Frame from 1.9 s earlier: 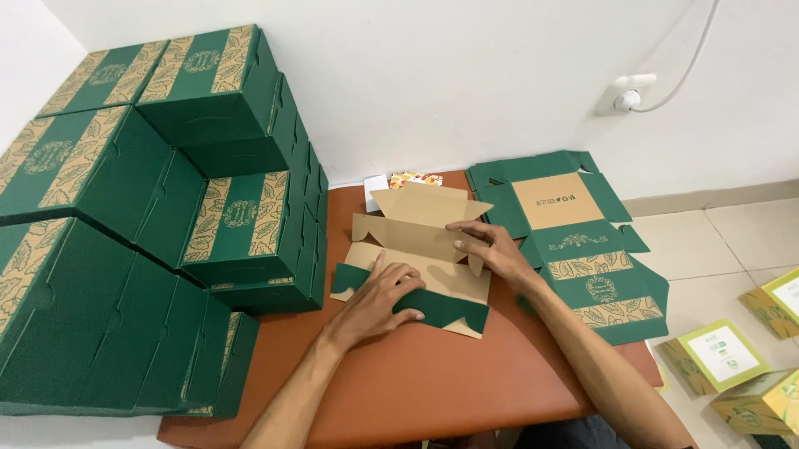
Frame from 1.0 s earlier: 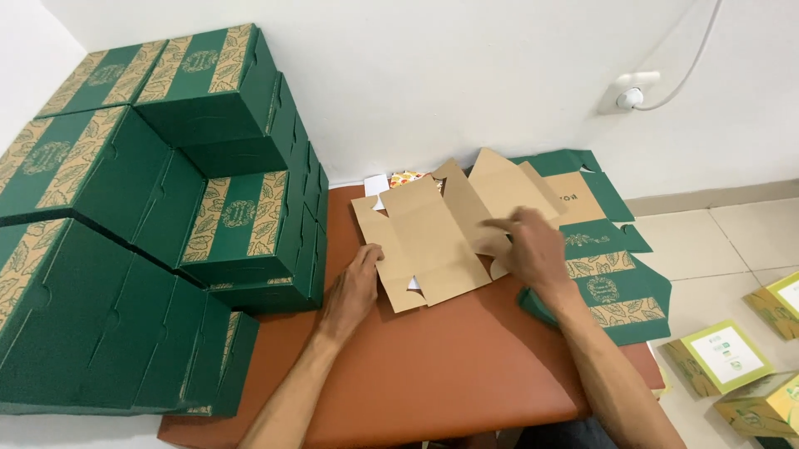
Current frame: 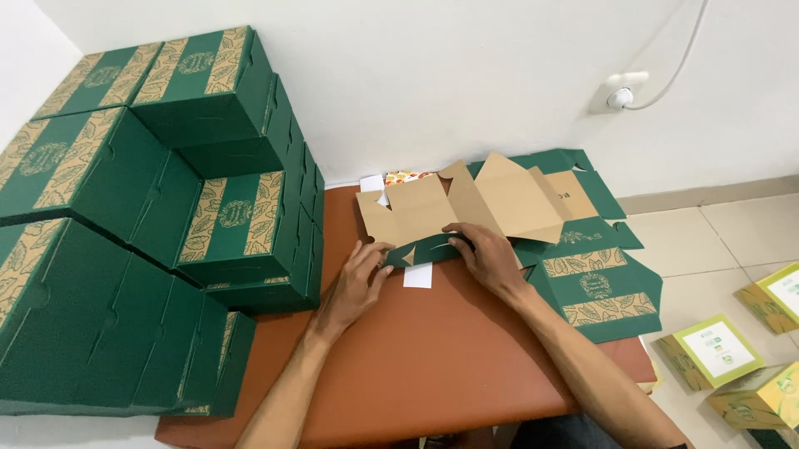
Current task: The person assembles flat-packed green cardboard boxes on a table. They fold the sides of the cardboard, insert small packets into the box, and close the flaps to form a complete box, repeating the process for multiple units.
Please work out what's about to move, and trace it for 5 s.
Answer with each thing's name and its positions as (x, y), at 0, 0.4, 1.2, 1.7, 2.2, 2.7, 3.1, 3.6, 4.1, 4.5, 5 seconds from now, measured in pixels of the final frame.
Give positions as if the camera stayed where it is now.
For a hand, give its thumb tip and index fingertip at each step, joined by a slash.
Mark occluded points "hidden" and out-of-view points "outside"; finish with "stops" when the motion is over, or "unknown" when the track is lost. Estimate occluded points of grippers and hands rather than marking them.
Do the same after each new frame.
green cardboard box with brown interior: (443, 215) (441, 220) (438, 221) (437, 218) (431, 218) (414, 214) (420, 241) (421, 265) (410, 256) (409, 238) (408, 237)
left hand: (392, 264)/(390, 266) (394, 264)/(394, 258) (405, 259)/(398, 259) (403, 258)/(405, 256) (405, 259)/(407, 257) (411, 260)/(410, 258) (413, 309)/(412, 269) (431, 349)/(439, 303) (422, 344)/(424, 294) (413, 280)/(417, 276) (412, 270)/(412, 252)
right hand: (451, 239)/(446, 231) (438, 255)/(432, 251) (446, 298)/(444, 233) (451, 246)/(456, 243) (438, 248)/(437, 242) (426, 258)/(425, 241) (475, 246)/(468, 226) (470, 217)/(462, 210) (453, 263)/(462, 288) (488, 226)/(472, 262) (449, 255)/(462, 252)

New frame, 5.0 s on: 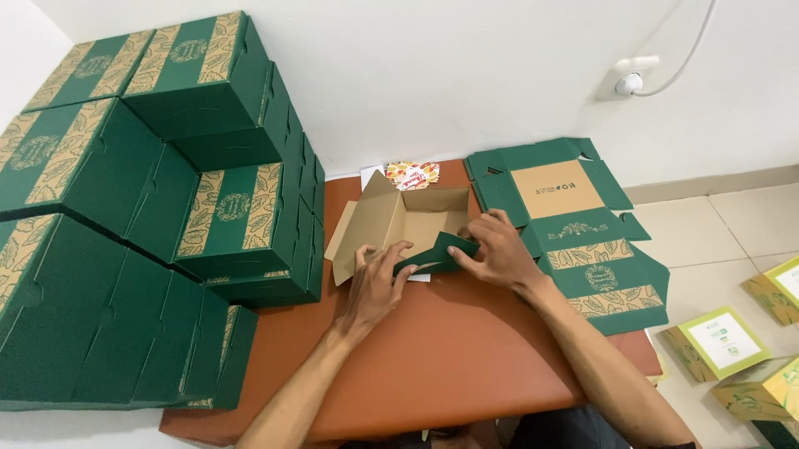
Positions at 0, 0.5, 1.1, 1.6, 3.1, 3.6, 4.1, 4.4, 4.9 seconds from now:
green cardboard box with brown interior: (409, 231) (407, 226) (404, 225) (402, 227) (478, 208) (455, 224) (434, 250) (422, 258) (429, 254)
small white packet: (419, 277) (419, 277) (419, 277) (419, 277) (406, 265) (382, 257) (413, 278) stops
left hand: (414, 264)/(414, 245) (387, 284)/(410, 268) (402, 255)/(399, 258) (408, 263)/(417, 256) (408, 285)/(403, 238) (377, 278)/(378, 237) (396, 248)/(389, 236) (375, 240)/(365, 215) (355, 233)/(360, 219)
right hand: (451, 248)/(464, 246) (455, 244)/(461, 235) (443, 259)/(455, 249) (430, 270)/(440, 261) (521, 213)/(523, 179) (483, 226)/(494, 180) (455, 233)/(470, 201) (473, 213)/(491, 193) (478, 219)/(473, 214)

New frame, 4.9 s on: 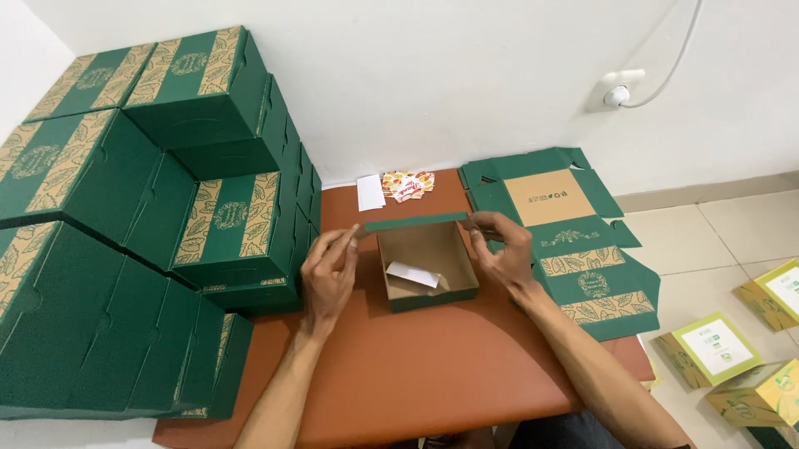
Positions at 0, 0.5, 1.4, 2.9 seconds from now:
green cardboard box with brown interior: (424, 262) (422, 257) (418, 244) (412, 246)
left hand: (351, 242)/(357, 227) (370, 258)/(376, 228) (390, 270)/(400, 240) (407, 293)/(381, 226)
right hand: (472, 227)/(467, 222) (458, 236)/(452, 212) (448, 271)/(428, 239) (448, 258)/(434, 247)

